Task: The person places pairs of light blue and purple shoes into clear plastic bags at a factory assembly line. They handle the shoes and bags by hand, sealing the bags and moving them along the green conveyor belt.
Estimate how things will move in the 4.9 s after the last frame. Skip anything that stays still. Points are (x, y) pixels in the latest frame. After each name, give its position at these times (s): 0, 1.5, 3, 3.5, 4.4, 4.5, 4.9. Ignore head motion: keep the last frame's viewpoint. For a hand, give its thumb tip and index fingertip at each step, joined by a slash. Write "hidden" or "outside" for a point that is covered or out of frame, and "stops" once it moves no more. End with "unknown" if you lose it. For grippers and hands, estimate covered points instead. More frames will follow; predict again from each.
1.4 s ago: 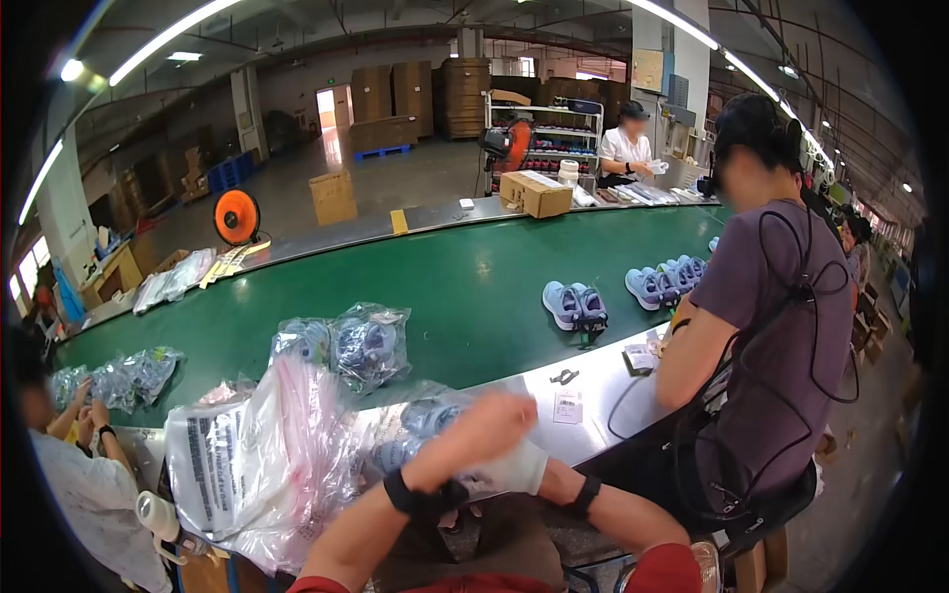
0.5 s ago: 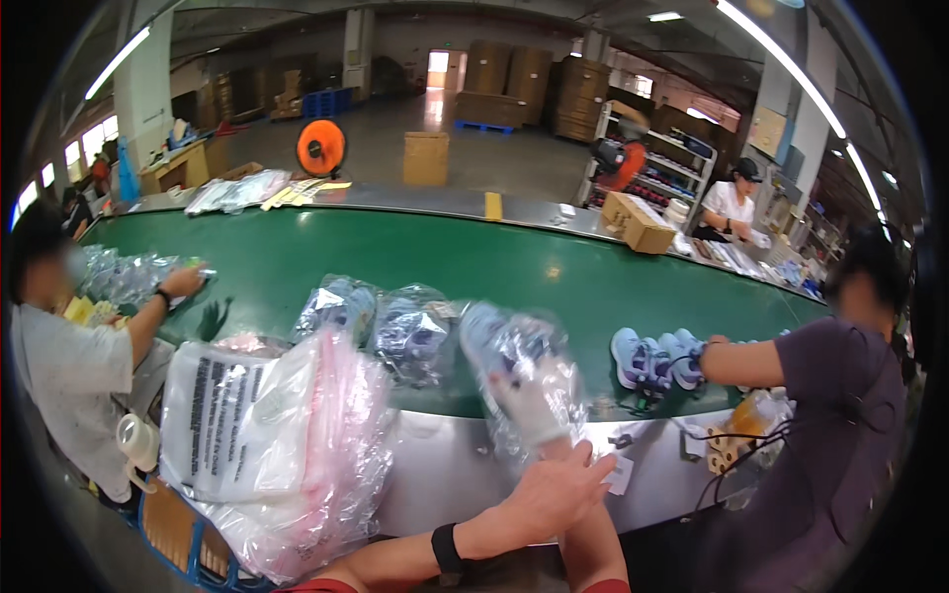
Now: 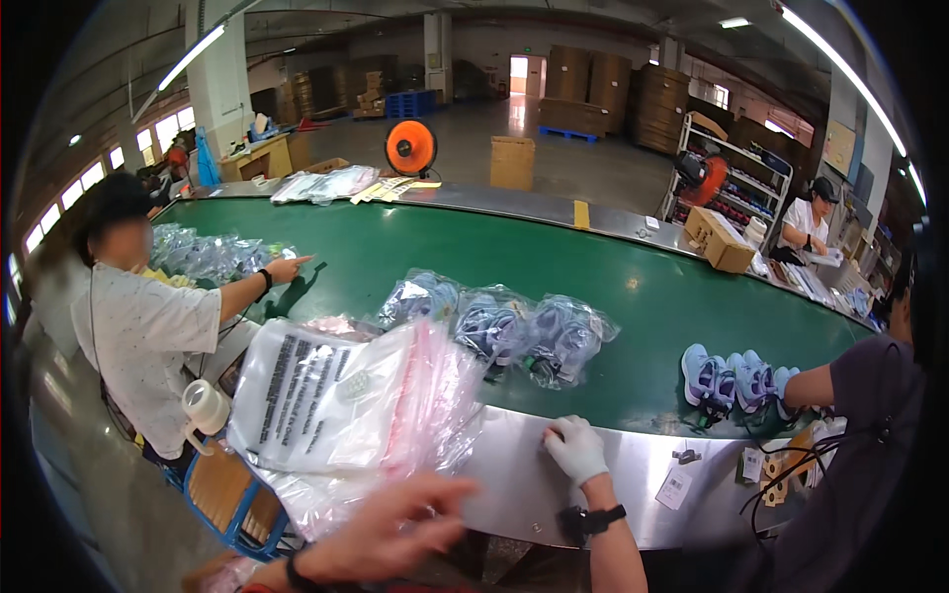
bunch of clear zip bags: hidden (335, 419) (317, 314) (650, 451) (609, 496) (602, 469) (539, 433)
left hand: (453, 525)/(469, 486) (327, 358)/(353, 372) (288, 138)/(304, 151) (695, 440)/(676, 445) outside (605, 557)/(598, 549) (539, 411)/(518, 438)
right hand: (549, 434)/(553, 433) (340, 429)/(338, 391) (546, 467)/(543, 454) (654, 454)/(642, 453) (605, 460)/(614, 446) (603, 455)/(610, 440) (527, 480)/(530, 467)

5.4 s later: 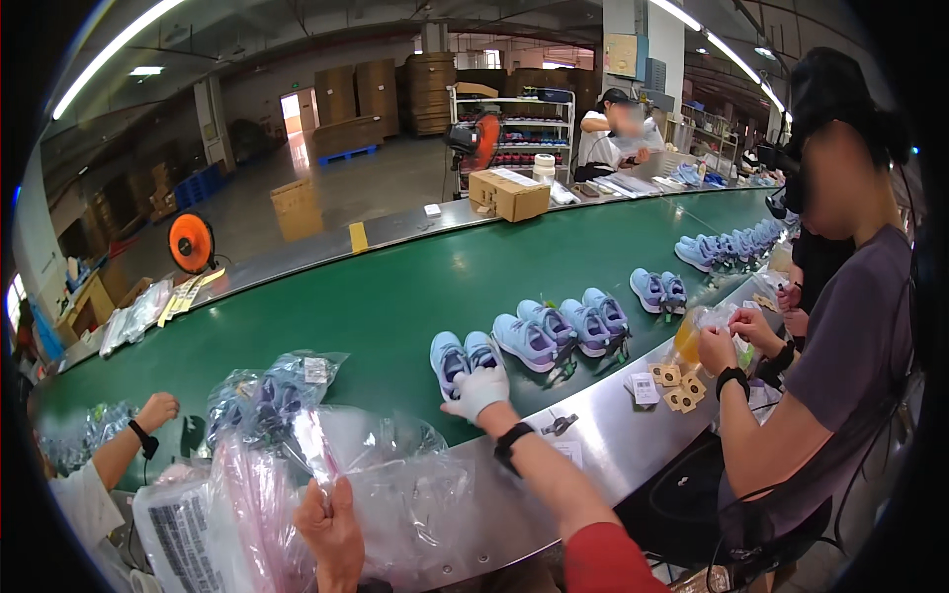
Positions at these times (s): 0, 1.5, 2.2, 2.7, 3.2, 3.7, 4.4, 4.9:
pair of blue and purple shoes: (466, 363) (420, 497) (364, 369) (280, 412) stops
pair of blue and purple shoes: (534, 335) (534, 335) (534, 335) (534, 335) (534, 335) (534, 335) (462, 358) (479, 364)
bunch of clear zip bags: (371, 482) (429, 520) (355, 461) (390, 509) (453, 503) (358, 508) (384, 487) (390, 509)
clear plastic bag: (400, 482) (410, 512) (363, 371) (282, 415) stops
clear plastic bag: hidden hidden hidden hidden hidden (395, 504) (418, 494) (420, 501)
left hand: (342, 481)/(341, 507) (479, 553)/(469, 556) (356, 486)/(357, 487) (340, 488)/(343, 480) (498, 573)/(482, 583) (314, 495)/(324, 511) (337, 497)/(339, 511) (334, 485)/(344, 497)
right hand: (447, 407)/(468, 390) (445, 525)/(449, 508) (333, 420)/(338, 411) (447, 497)/(445, 486) (437, 504)/(436, 486) (397, 531)/(387, 519) (469, 395)/(479, 377) (551, 377)/(520, 372)

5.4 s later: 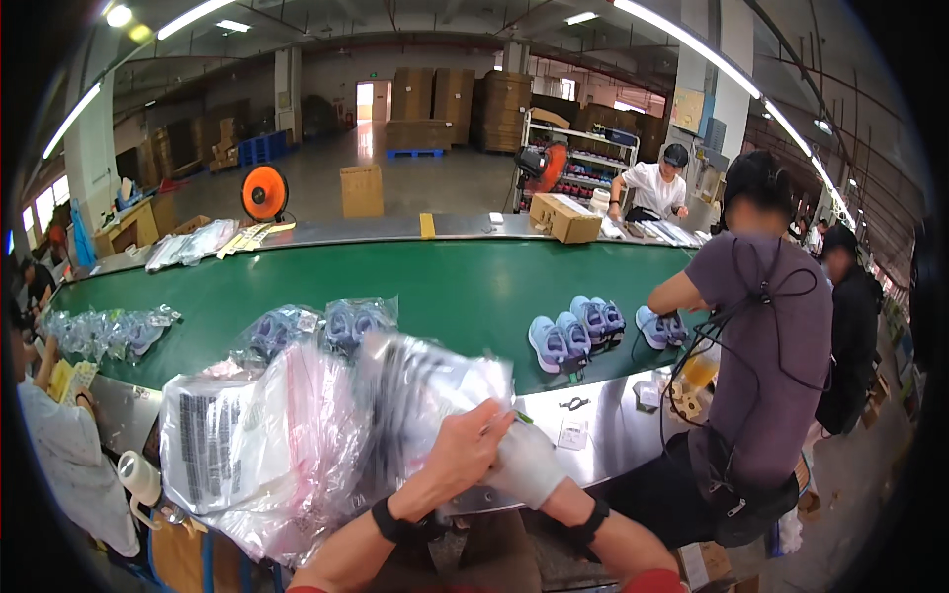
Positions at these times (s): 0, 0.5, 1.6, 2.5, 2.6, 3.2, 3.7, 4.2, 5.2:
pair of blue and purple shoes: (437, 408) (457, 437) (465, 408) (426, 323) stops
pair of blue and purple shoes: (558, 341) (558, 341) (558, 341) (558, 341) (558, 341) (558, 341) (558, 341) (527, 333) (508, 422)
bunch of clear zip bags: (430, 400) (461, 436) (477, 416) (465, 431) (461, 437) (507, 466) (459, 422) (477, 423) (511, 390)
clear plastic bag: (430, 412) (445, 438) (474, 407) (433, 324) stops
clear plastic bag: hidden hidden hidden hidden hidden hidden (482, 426) (499, 422) (498, 404)
left hand: (509, 414)/(500, 422) (535, 454)/(527, 455) (486, 441)/(472, 447) (461, 414)/(461, 408) (433, 405)/(432, 403) (569, 538)/(564, 539) (426, 418)/(426, 431) (419, 420)/(421, 428) (579, 399)/(564, 407)
right hand: (479, 464)/(492, 452) (471, 477)/(466, 472) (448, 420)/(443, 414) (484, 445)/(475, 446) (512, 441)/(509, 444) (516, 467)/(515, 455) (533, 437)/(519, 434) (511, 361)/(527, 354) (526, 476)/(532, 470)

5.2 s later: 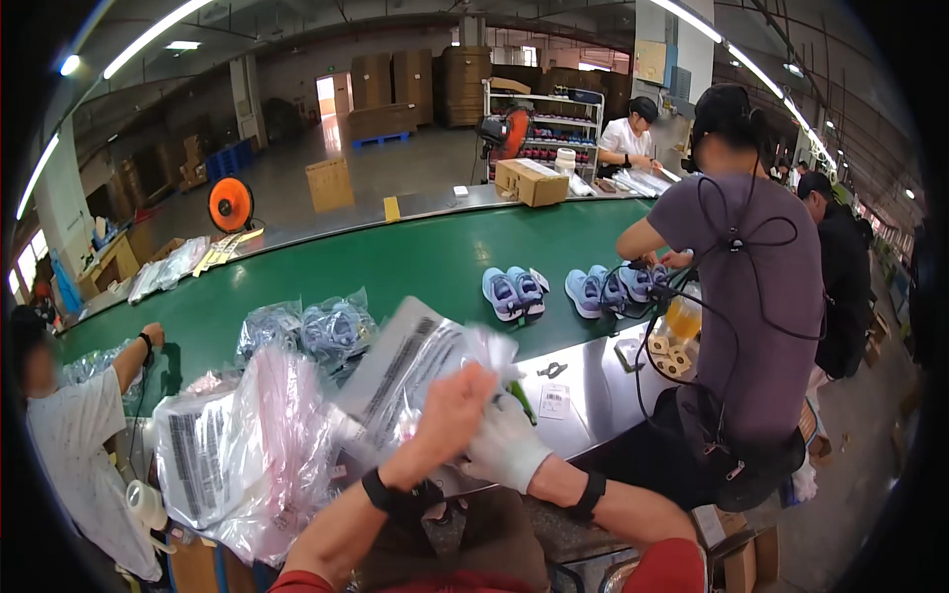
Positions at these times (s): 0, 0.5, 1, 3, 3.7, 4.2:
pair of blue and purple shoes: (437, 408) (455, 409) (410, 289) (356, 309) stops
pair of blue and purple shoes: (513, 292) (513, 292) (513, 292) (513, 292) (475, 291) (451, 400)
bunch of clear zip bags: (423, 378) (460, 424) (414, 343) (397, 395) (390, 375) (380, 384)
clear plastic bag: (415, 393) (468, 401) (424, 297) (365, 306) stops
clear plastic bag: hidden hidden hidden (422, 388) (405, 353) (393, 395)
left hand: (494, 382)/(483, 391) (508, 468)/(498, 472) (432, 382)/(425, 388) (372, 396)/(373, 414) (371, 386)/(374, 404) (392, 369)/(396, 386)
right hand: (461, 461)/(468, 454) (468, 406)/(464, 401) (389, 318)/(397, 299) (434, 406)/(429, 409) (481, 302)/(487, 310) (490, 445)/(498, 419)

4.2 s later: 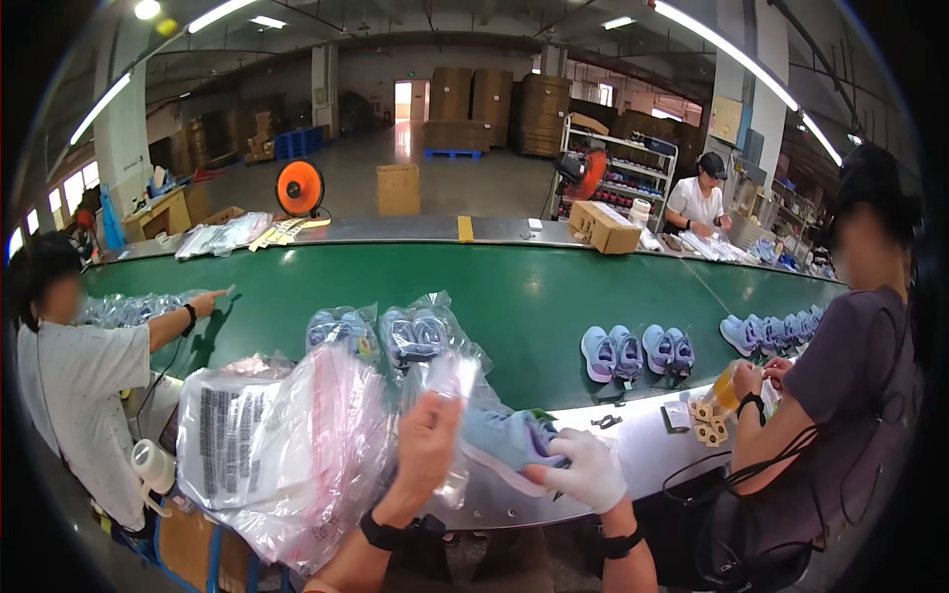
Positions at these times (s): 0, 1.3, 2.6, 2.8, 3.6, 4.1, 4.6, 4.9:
pair of blue and purple shoes: (504, 442) (503, 409) (464, 330) stops
bunch of clear zip bags: (442, 415) (513, 432) (538, 500) (542, 499) (530, 484) (523, 455) (520, 468) (501, 440)
clear plastic bag: (457, 430) (514, 401) (471, 333) stops
clear plastic bag: hidden hidden hidden hidden hidden (549, 454) (522, 452) (511, 431)
left hand: (458, 403)/(457, 420) (555, 464)/(542, 469) (503, 449)/(509, 459) (509, 484)/(509, 477) (494, 434)/(513, 438) (491, 407)/(484, 438) (595, 554)/(567, 557) (529, 472)/(507, 483)
right hand: (533, 491)/(544, 467) (489, 437)/(498, 424) (564, 424)/(557, 411) (552, 422)/(549, 405) (521, 483)/(532, 480) (597, 455)/(611, 440) (501, 457)/(499, 446) (498, 470)/(495, 461)

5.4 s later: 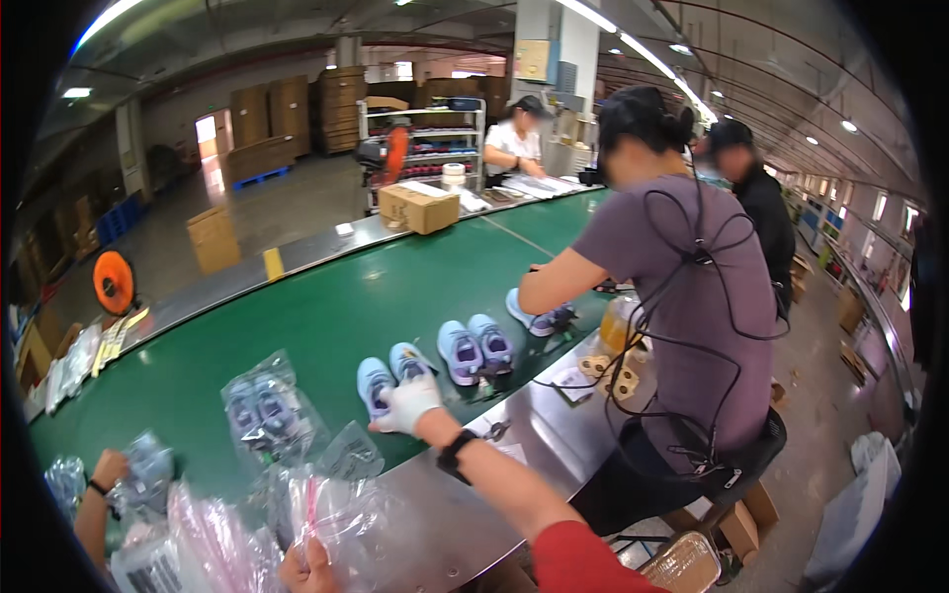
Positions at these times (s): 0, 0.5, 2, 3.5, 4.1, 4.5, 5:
pair of blue and purple shoes: (394, 380) (377, 394) (391, 513) (297, 408) stops
pair of blue and purple shoes: (474, 348) (474, 348) (474, 348) (474, 348) (474, 348) (474, 348) (428, 356)
bunch of clear zip bags: (338, 519) (343, 519) (403, 532) (363, 530) (427, 532) (367, 509) (379, 476)
clear plastic bag: (363, 504) (373, 503) (388, 499) (303, 409) stops
left hand: (316, 542)/(327, 568) (298, 533)/(308, 537) (452, 548)/(444, 560) (295, 505)/(308, 506) outside (354, 521)/(359, 542) (335, 490)/(347, 514)
right hand: (381, 424)/(392, 400) (384, 397)/(396, 402) (387, 517)/(384, 509) (409, 516)/(410, 513) (387, 513)/(373, 492) (379, 524)/(370, 510) (415, 398)/(429, 378)

